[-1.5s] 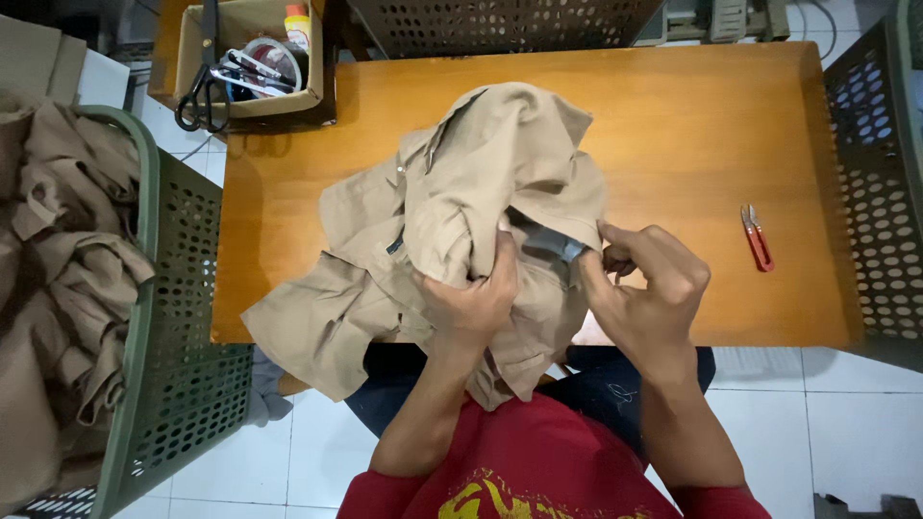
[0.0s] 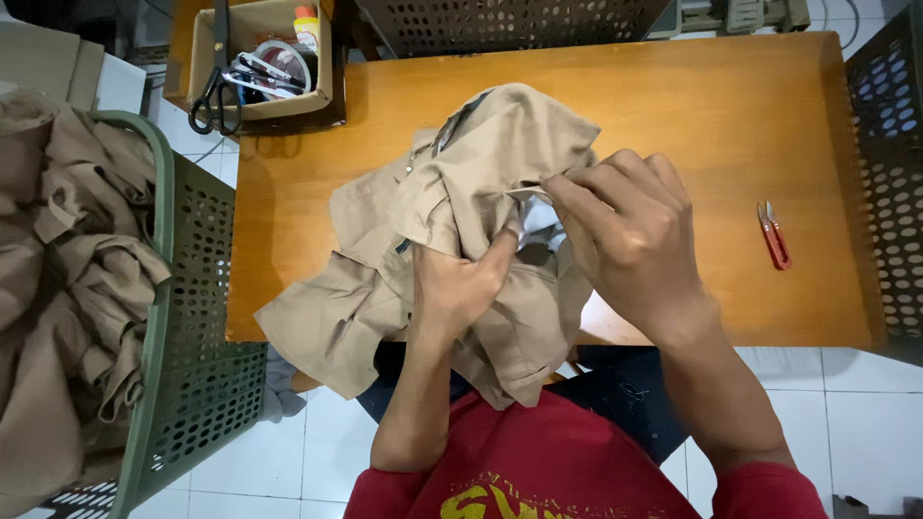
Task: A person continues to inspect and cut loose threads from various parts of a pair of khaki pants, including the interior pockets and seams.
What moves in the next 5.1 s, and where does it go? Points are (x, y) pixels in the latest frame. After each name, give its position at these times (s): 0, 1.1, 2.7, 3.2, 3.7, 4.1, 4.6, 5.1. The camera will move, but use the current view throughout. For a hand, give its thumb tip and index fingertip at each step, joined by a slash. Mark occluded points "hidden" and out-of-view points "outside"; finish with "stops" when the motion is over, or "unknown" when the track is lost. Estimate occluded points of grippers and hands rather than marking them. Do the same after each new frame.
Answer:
khaki pants: (456, 242) (455, 232) (478, 238) (458, 247) (447, 239) (445, 243) (437, 247) (436, 243)
left hand: (502, 228)/(493, 175) (488, 223)/(468, 193) (552, 292)/(551, 281) (519, 306)/(517, 314) (493, 248)/(483, 260) (510, 228)/(480, 240) (448, 223)/(440, 178) (476, 202)/(465, 171)
right hand: (559, 178)/(545, 194) (566, 192)/(560, 186) (742, 246)/(728, 227) (522, 297)/(508, 271) (549, 293)/(535, 223) (569, 195)/(565, 183) (551, 190)/(546, 176) (545, 182)/(556, 175)

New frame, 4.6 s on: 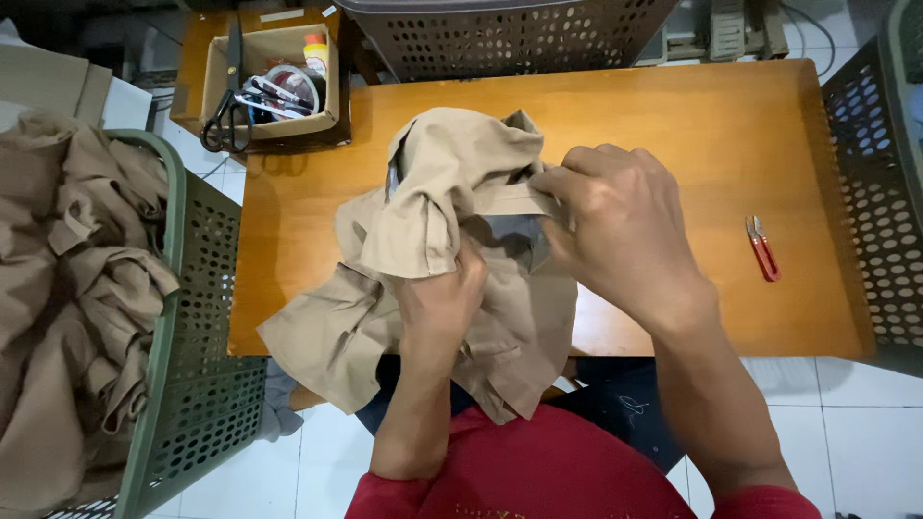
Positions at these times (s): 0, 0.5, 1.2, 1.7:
left hand: (447, 235)/(440, 192) (475, 213)/(464, 184) (494, 257)/(496, 225) (490, 250)/(495, 221)
right hand: (545, 201)/(540, 189) (540, 195)/(550, 188) (533, 220)/(525, 192) (543, 237)/(537, 190)

